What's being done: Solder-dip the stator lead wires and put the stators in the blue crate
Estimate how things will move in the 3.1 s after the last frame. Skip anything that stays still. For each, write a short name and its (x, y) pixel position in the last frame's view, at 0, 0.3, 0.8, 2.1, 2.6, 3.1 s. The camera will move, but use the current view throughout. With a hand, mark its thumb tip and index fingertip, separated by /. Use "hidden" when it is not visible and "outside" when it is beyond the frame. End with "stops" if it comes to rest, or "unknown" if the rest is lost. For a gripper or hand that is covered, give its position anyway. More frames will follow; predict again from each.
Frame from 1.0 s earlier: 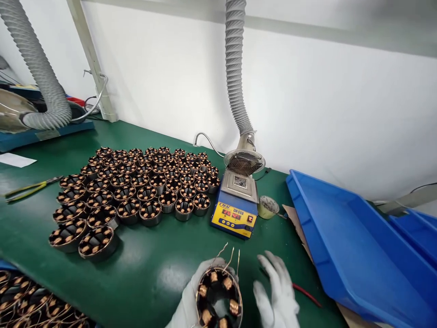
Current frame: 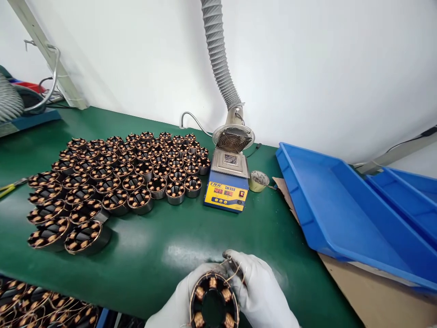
metal stator with copper windings: (214, 302) (213, 311) (211, 309) (194, 300) (191, 296) (192, 301)
red-handled wire cutters: (238, 272) (265, 247) (247, 289) (243, 286) (242, 264) (234, 266)
right hand: (229, 268)/(222, 260) (249, 245)/(243, 244) (238, 281)/(228, 284) (234, 280)/(228, 288) (236, 256)/(229, 259) (234, 256)/(225, 255)

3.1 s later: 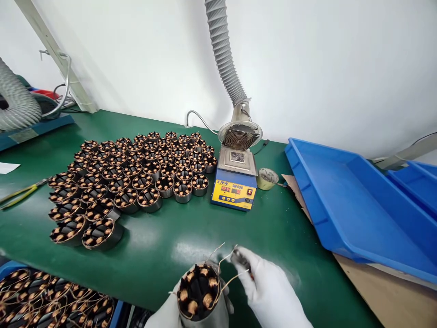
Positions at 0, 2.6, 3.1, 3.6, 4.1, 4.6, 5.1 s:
metal stator with copper windings: (202, 298) outside outside hidden hidden hidden hidden
metal stator with copper windings: (102, 234) (102, 234) (102, 234) (110, 232) (232, 253) (240, 255) (242, 254)
red-handled wire cutters: (244, 264) hidden hidden (274, 233) stops
left hand: (206, 285)/(219, 272) outside outside (118, 239)/(112, 241) (234, 273)/(235, 265) (246, 265)/(240, 250) (248, 275)/(243, 253)

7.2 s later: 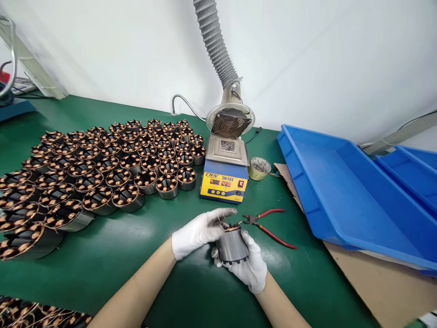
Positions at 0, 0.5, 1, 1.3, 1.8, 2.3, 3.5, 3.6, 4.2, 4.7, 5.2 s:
metal stator with copper windings: (231, 244) (230, 239) (239, 236) (232, 242) (225, 246) (223, 238) stops
left hand: (231, 226)/(237, 214) (222, 208)/(225, 213) (233, 262)/(241, 219) (224, 218)/(222, 215) (234, 229)/(230, 223) (223, 217)/(225, 207) (214, 202)/(213, 206) (214, 201)/(214, 197) (226, 220)/(218, 217) (225, 203)/(220, 205) (222, 215)/(227, 214)
right hand: (239, 228)/(218, 229) (235, 228)/(218, 228) (246, 219)/(227, 220) (239, 223)/(217, 234) (230, 231)/(219, 226) (210, 243)/(229, 218) (211, 245)/(226, 219) (212, 243)/(231, 214) (213, 245)/(230, 210) (212, 246)/(228, 211) (211, 246)/(220, 219)

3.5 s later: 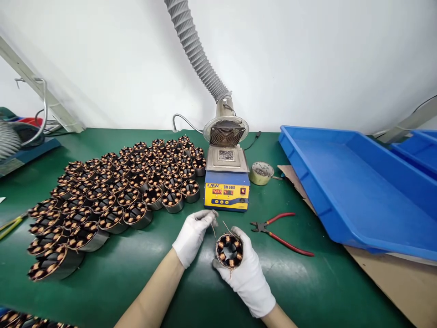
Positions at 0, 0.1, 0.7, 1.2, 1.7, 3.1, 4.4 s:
metal stator with copper windings: (229, 251) (229, 251) (229, 252) (228, 254) (229, 253) (270, 181) (235, 147)
left hand: (215, 213)/(216, 217) (215, 211)/(216, 207) (229, 230)/(222, 228) (226, 213)/(223, 215) (225, 225)/(231, 224) (215, 236)/(218, 238) (218, 241)/(220, 240)
right hand: (219, 257)/(231, 229) (220, 256)/(237, 224) (220, 258)/(234, 219) (220, 259)/(232, 220) (219, 259)/(226, 230) (274, 177)/(269, 164) (223, 143)/(227, 137)

